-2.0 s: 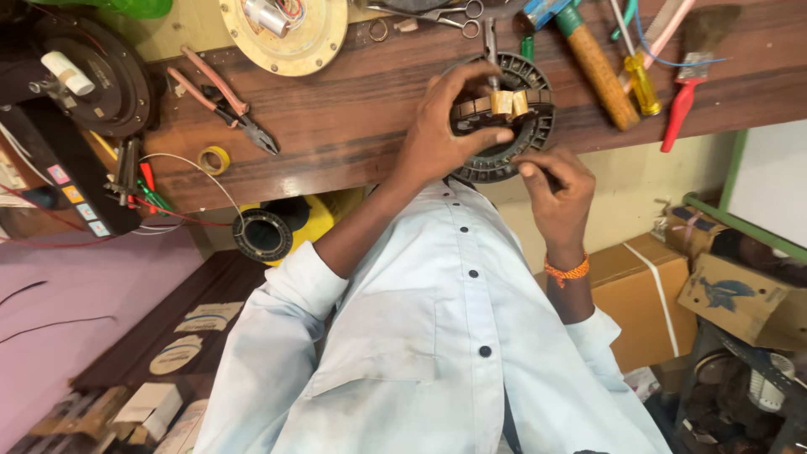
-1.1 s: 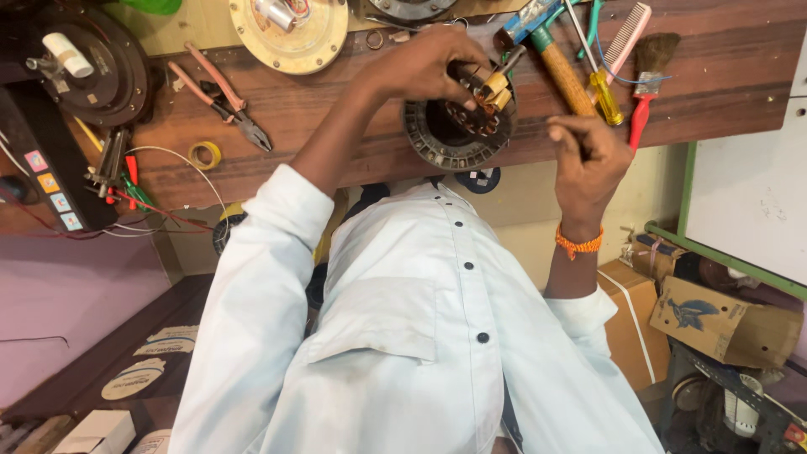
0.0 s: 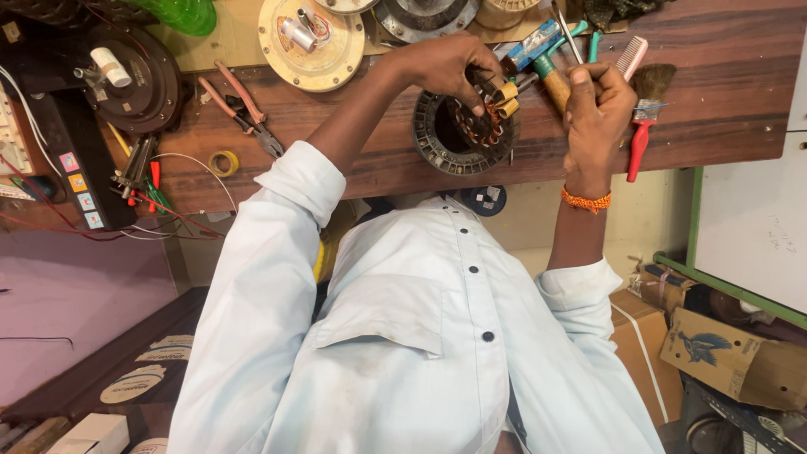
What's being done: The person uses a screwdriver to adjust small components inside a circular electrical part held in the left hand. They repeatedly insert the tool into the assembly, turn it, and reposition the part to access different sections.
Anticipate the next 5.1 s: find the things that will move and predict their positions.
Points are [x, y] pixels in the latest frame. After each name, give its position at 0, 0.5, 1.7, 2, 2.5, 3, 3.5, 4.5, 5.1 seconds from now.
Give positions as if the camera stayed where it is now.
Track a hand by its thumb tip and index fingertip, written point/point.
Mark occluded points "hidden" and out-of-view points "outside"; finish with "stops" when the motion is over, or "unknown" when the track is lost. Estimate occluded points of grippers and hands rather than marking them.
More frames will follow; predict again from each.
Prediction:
fan motor stator with shaft and copper windings: [492, 102] [483, 101] [427, 120] [440, 118] [448, 111] [442, 119] [449, 122] [437, 121] [446, 120]
black ribbed plastic spool: [463, 125] [456, 132] [417, 100] [426, 102] stops
left hand: [485, 120]/[507, 96] [502, 150]/[500, 16] [411, 146]/[410, 100] [450, 135]/[433, 87] [448, 119]/[440, 96] [464, 135]/[424, 95] [466, 125]/[441, 96] [446, 122]/[400, 83] [448, 102]/[402, 23]
right hand: [576, 58]/[571, 70] [528, 121]/[532, 120] [428, 165]/[424, 162] [455, 155]/[451, 151] [499, 126]/[495, 129] [492, 92]/[484, 109] [501, 91]/[491, 107] [415, 73]/[408, 74] [461, 92]/[471, 89]

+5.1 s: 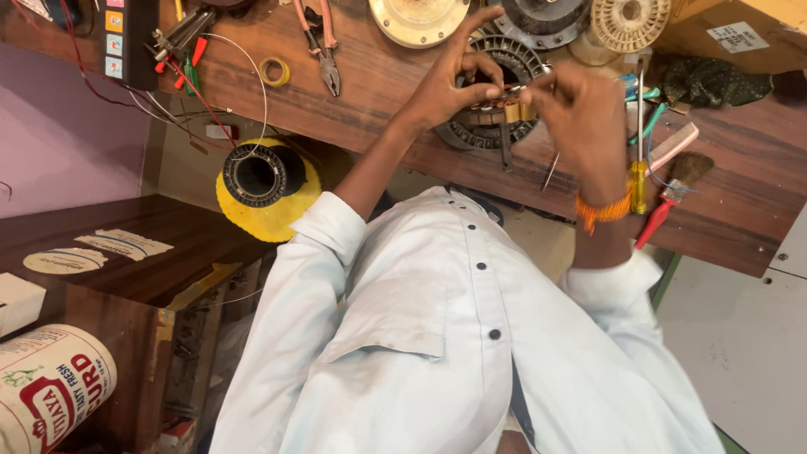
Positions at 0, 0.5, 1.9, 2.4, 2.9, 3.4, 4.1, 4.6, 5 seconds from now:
fan motor stator with shaft and copper windings: [503, 112] [506, 113] [501, 108] [476, 108] [464, 103] stops
left hand: [511, 97]/[502, 2] [504, 110]/[523, 81] [504, 117]/[504, 85] [473, 123]/[498, 93] [410, 101]/[409, 85] [417, 110]/[418, 99] [417, 116]/[416, 107] [411, 115]/[412, 108] [454, 98]/[473, 17]
right hand: [527, 92]/[536, 95] [497, 159]/[499, 162] [504, 49]/[514, 42] [520, 62]/[530, 64] [521, 98]/[521, 105] [517, 80]/[520, 90] [531, 102]/[525, 105] [531, 109]/[528, 103] [492, 33]/[495, 31]

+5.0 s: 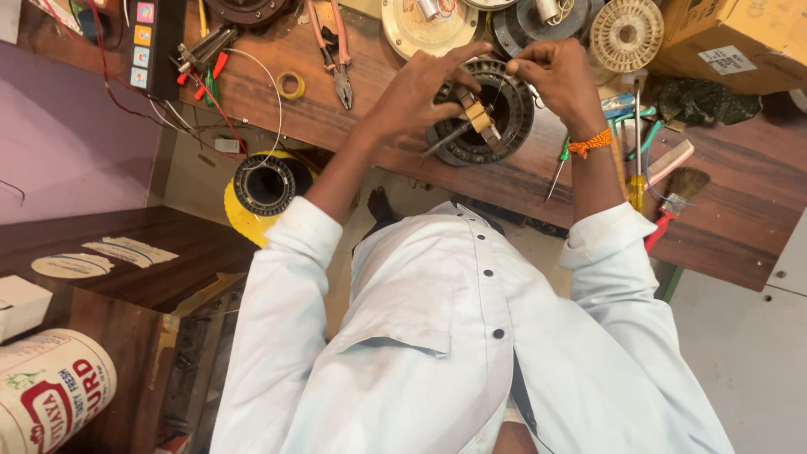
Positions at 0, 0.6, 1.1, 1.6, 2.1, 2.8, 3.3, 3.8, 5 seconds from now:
fan motor stator with shaft and copper windings: [477, 116] [485, 130] [487, 125] [492, 123] [497, 130] [488, 122] [483, 120] stops
left hand: [464, 115]/[484, 42] [497, 151]/[478, 64] [479, 147]/[494, 130] [488, 137]/[497, 104] [510, 154]/[502, 92] [487, 124]/[478, 103] [488, 120]/[477, 97] [479, 124]/[442, 43] [472, 131]/[476, 80]
right hand: [500, 57]/[503, 56] [493, 104]/[498, 102] [503, 139]/[500, 139] [512, 140]/[501, 148] [504, 147]/[499, 161] [525, 102]/[529, 102] [465, 56]/[467, 51] [451, 47]/[457, 35] [495, 158]/[491, 158]

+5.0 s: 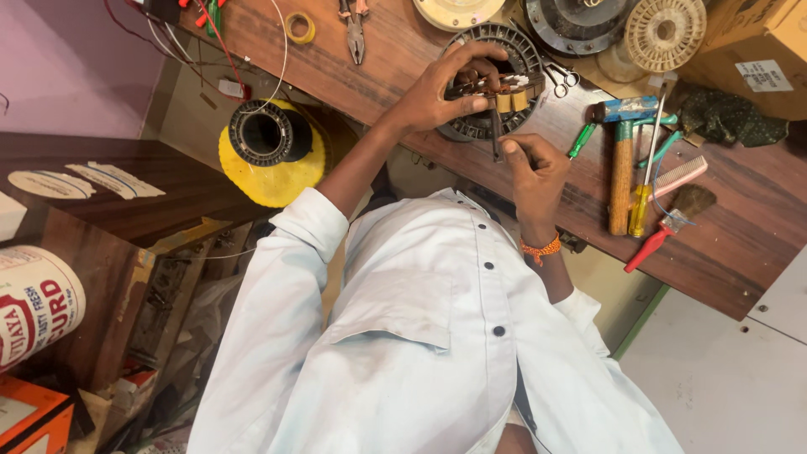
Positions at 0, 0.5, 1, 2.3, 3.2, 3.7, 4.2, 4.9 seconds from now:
fan motor stator with shaft and copper windings: [499, 100] [498, 105] [502, 106] [501, 122] [481, 104] [473, 106] [483, 110] [498, 113]
left hand: [488, 108]/[502, 53] [501, 141]/[508, 71] [501, 120]/[500, 83] [503, 135]/[503, 107] [470, 132]/[471, 110] [466, 114]/[469, 102] [473, 115]/[467, 105] [500, 122]/[491, 118]
right hand: [506, 142]/[502, 142] [490, 165]/[490, 166] [540, 143]/[553, 115] [534, 149]/[546, 139] [521, 152]/[513, 152] [530, 138]/[514, 137] [501, 110]/[505, 108] [513, 112]/[536, 103]

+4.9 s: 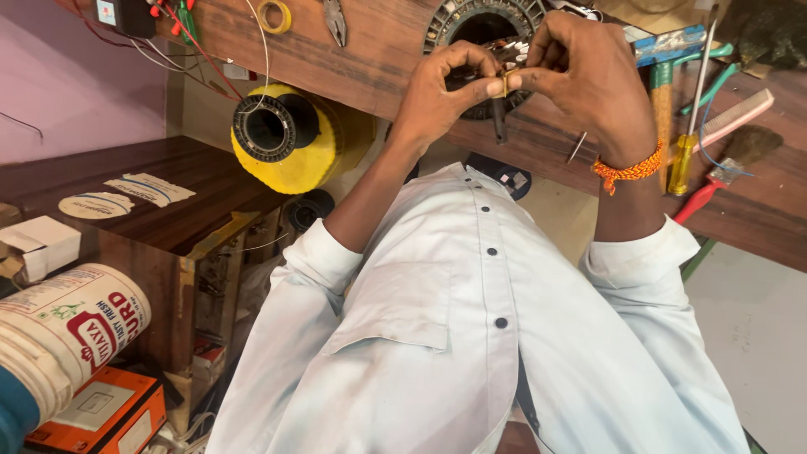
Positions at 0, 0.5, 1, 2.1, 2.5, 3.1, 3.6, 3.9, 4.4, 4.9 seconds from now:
fan motor stator with shaft and copper windings: [497, 78] [491, 82] [494, 75] [492, 55] [487, 51] [496, 51] [502, 64] [512, 61] [515, 57] [508, 74]
left hand: [500, 88]/[490, 83] [485, 97]/[480, 87] [495, 100]/[481, 84] [492, 66]/[501, 33] [483, 58]/outside [506, 59]/outside [508, 63]/outside [508, 65]/[503, 31] [514, 80]/outside [505, 46]/outside
right hand: [513, 76]/[540, 61] [504, 83]/[529, 65] [503, 79]/[525, 60] [485, 96]/[497, 72] [477, 94]/[500, 73] [512, 92]/[509, 95] [580, 68]/[562, 83] outside outside [561, 5]/[567, 12]

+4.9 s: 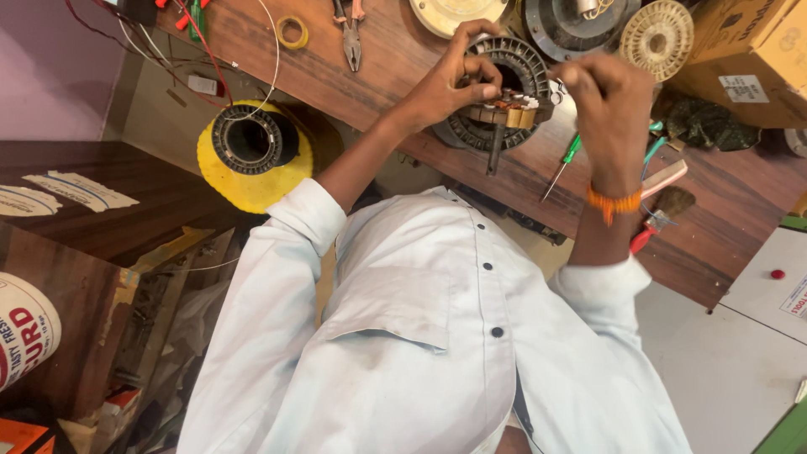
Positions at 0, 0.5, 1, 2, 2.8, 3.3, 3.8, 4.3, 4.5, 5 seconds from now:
fan motor stator with shaft and copper windings: [504, 115] [504, 113] [502, 112] [502, 116] [505, 117] [506, 122] [501, 120] [500, 116] [499, 112] [489, 104]
left hand: [506, 90]/[502, 26] [518, 96]/[526, 75] [490, 119]/[501, 90] [498, 120]/[496, 92] [510, 100]/[490, 41] [500, 115]/[503, 44] [497, 112]/[508, 56] [503, 104]/[510, 77] [492, 96]/[498, 74] [490, 136]/[489, 68]
right hand: [560, 63]/[559, 71] [500, 194]/[492, 200] [583, 141]/[577, 142] [522, 74]/[516, 68] [505, 61]/[495, 48] [544, 135]/[541, 147] [513, 171]/[505, 170] [524, 165]/[511, 167] [526, 170]/[512, 173] [517, 166]/[509, 164]

